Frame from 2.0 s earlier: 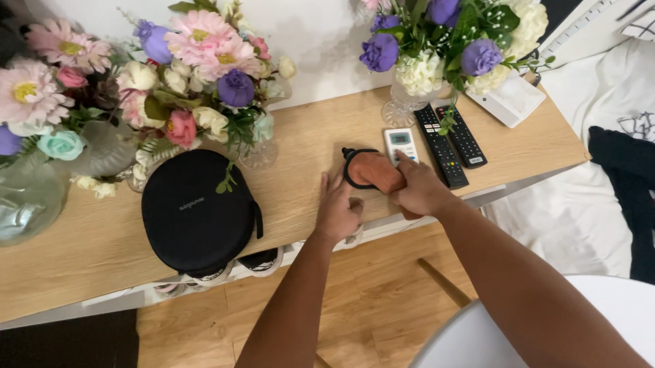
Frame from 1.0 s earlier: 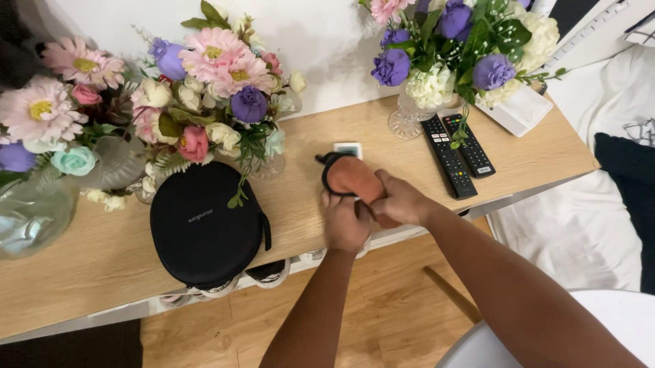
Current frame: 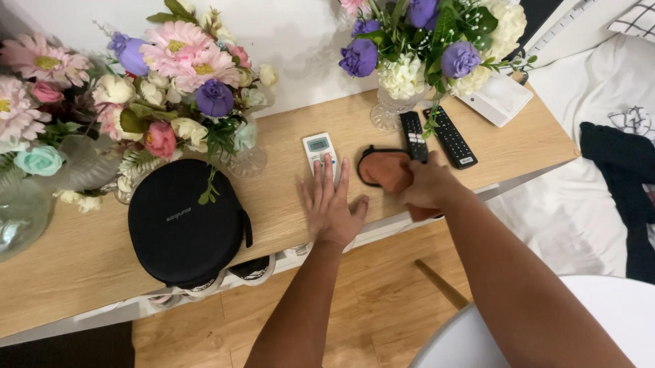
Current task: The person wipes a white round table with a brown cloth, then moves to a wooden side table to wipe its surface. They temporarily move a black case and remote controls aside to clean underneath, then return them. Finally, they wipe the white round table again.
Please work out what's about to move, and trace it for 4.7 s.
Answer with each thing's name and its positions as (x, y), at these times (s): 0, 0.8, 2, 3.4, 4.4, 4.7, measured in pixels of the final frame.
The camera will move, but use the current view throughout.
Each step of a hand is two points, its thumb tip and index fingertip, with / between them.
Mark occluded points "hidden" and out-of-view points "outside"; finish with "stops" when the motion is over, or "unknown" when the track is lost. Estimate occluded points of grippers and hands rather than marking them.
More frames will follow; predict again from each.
brown cloth with black trim: (392, 174) (377, 197) (353, 179) (456, 154) (441, 163) (452, 162)
white remote control: (320, 156) (321, 159) (304, 154) (311, 148) stops
long black remote with white buttons: (416, 143) (404, 164) (344, 142) (339, 133) stops
short black remote: (450, 138) (450, 138) (450, 138) (463, 130) (454, 134) (464, 139)
left hand: (369, 199)/(346, 158) (358, 199)/(337, 167) (341, 195)/(325, 166) (433, 176)/(409, 137) (429, 192)/(416, 151) (425, 197)/(418, 158)
right hand: (401, 199)/(411, 163) (378, 224)/(385, 197) (363, 210)/(365, 172) (449, 181)/(472, 164) (446, 192)/(456, 161) (455, 183)/(453, 175)

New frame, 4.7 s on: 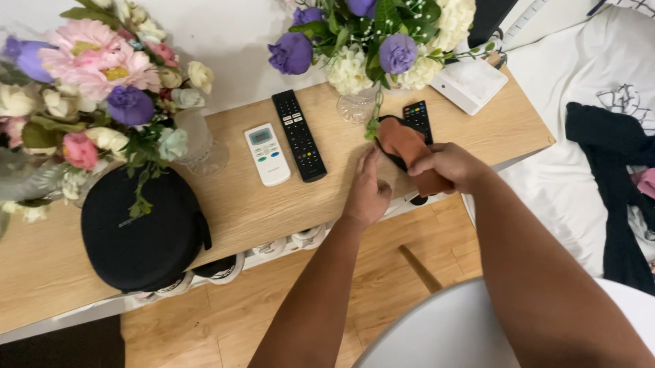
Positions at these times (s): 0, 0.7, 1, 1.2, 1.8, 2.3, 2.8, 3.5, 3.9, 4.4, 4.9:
brown cloth with black trim: (409, 150) (315, 177) (268, 158) (267, 146) (252, 157) (260, 163) (266, 169) (281, 140) (259, 146) (274, 156) (285, 181)
short black remote: (418, 126) (308, 141) (266, 122) (252, 105) (233, 129) (235, 129) (234, 129) (241, 129) (244, 114) stops
left hand: (384, 186)/(376, 147) (264, 192)/(258, 173) (259, 180)/(247, 157) (264, 175)/(248, 152) (250, 168)/(236, 151) (251, 178)/(235, 163) (255, 181)/(244, 158) (249, 171)/(245, 149) (257, 180)/(250, 156) (251, 187)/(224, 141) (241, 205)/(196, 129)
right hand: (411, 171)/(413, 163) (328, 208)/(323, 187) (269, 186)/(271, 169) (270, 172)/(270, 153) (254, 181)/(254, 167) (268, 187)/(274, 170) (270, 196)/(272, 157) (283, 169)/(303, 145) (280, 174)/(286, 137) (299, 205)/(311, 158) (314, 250)/(342, 187)

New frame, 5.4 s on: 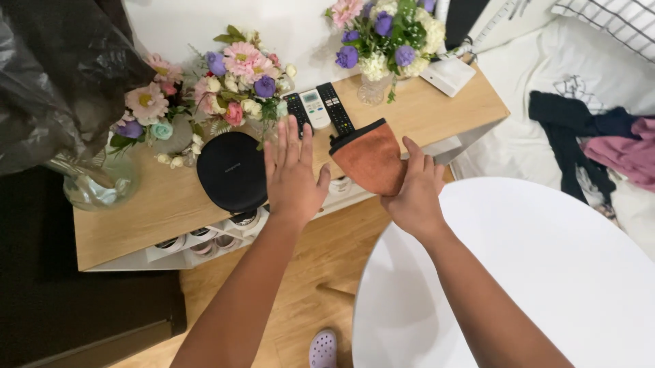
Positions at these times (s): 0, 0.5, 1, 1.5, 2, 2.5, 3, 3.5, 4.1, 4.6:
brown cloth with black trim: (369, 158) (425, 211) (480, 276) (564, 346) outside outside (572, 325) (577, 297) (586, 297) (553, 316)
left hand: (327, 168)/(304, 125) (344, 191)/(325, 139) (419, 248)/(413, 196) (456, 337)/(451, 283) (488, 354)/(466, 308) (497, 337)/(475, 294) (501, 286)/(484, 248) (510, 258)/(494, 222) (506, 253)/(492, 227) (509, 310)/(507, 274)
right hand: (386, 198)/(408, 140) (426, 245)/(477, 189) (478, 313)/(521, 253) (559, 367)/(613, 351) outside outside (574, 350)/(612, 340) (580, 318)/(618, 310) (589, 319)/(627, 308) (577, 339)/(586, 311)

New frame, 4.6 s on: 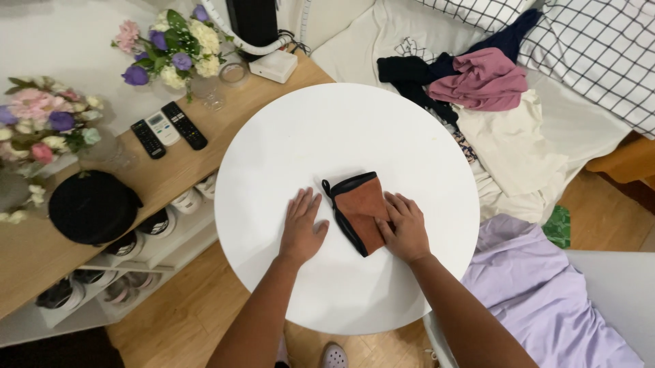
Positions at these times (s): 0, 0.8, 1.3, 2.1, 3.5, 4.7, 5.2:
brown cloth with black trim: (359, 211) (361, 245) (358, 239) (353, 233) (321, 240) (258, 212) (292, 203)
left hand: (324, 219)/(316, 192) (318, 261)/(297, 208) (324, 270)/(301, 212) (321, 254)/(296, 205) (313, 245)/(308, 222) (247, 212)/(248, 198) (276, 208)/(268, 190)
right hand: (377, 220)/(381, 197) (355, 299)/(358, 246) (366, 278)/(362, 247) (363, 262)/(361, 240) (358, 243)/(365, 217) (258, 229)/(261, 181) (272, 241)/(280, 193)

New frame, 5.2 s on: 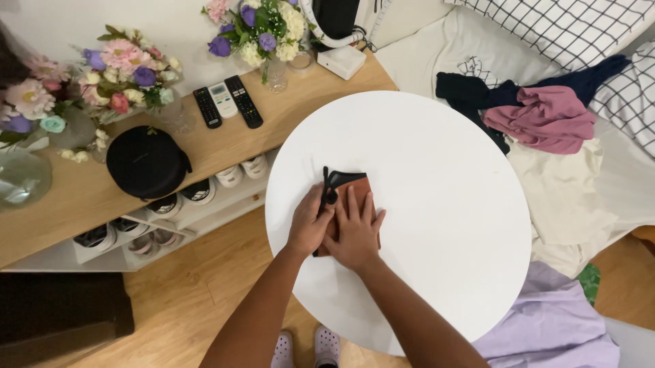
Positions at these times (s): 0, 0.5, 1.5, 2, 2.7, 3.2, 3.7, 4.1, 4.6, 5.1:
brown cloth with black trim: (347, 204) (389, 195) (467, 223) (402, 184) (475, 164) (404, 178) (453, 135) (358, 137) (445, 164) (390, 198)
left hand: (331, 206)/(325, 186) (339, 202)/(330, 178) (348, 180)/(340, 155) (357, 181)/(347, 154) (358, 182)/(348, 155) (357, 183)/(346, 157) (359, 182)/(347, 155) (356, 181)/(327, 150) (355, 184)/(340, 156) (355, 184)/(340, 155)
right hand: (320, 237)/(337, 192) (368, 214)/(387, 189) (439, 219)/(469, 196) (372, 185)/(391, 159) (444, 155)/(469, 139) (379, 189)/(385, 159) (428, 126)/(449, 112) (333, 143)/(340, 118) (416, 162)/(430, 143) (364, 201)/(377, 175)

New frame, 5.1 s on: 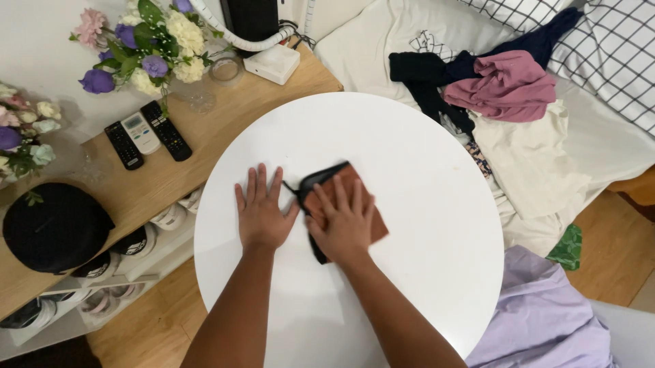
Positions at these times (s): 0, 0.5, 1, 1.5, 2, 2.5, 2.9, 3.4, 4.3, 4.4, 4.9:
brown cloth with black trim: (341, 209) (463, 177) (417, 155) (324, 181) (350, 151) (312, 125) (297, 137) (319, 154) (254, 233) (257, 247) (367, 282)
left hand: (299, 200)/(277, 168) (300, 196)/(278, 167) (301, 195)/(280, 166) (285, 192)/(263, 170) (279, 193)/(255, 171) (275, 192)/(252, 170) (275, 192)/(250, 168) (266, 190)/(246, 176) (220, 229)/(208, 206) (230, 230)/(222, 205) (275, 249)/(265, 219)
right hand: (312, 218)/(323, 184) (431, 169)/(455, 147) (381, 153)/(400, 127) (295, 197)/(299, 163) (319, 154)/(331, 126) (281, 130)/(287, 106) (266, 145)/(273, 116) (287, 162)/(299, 135) (225, 252)/(230, 221) (225, 261)/(232, 226) (339, 297)/(352, 261)

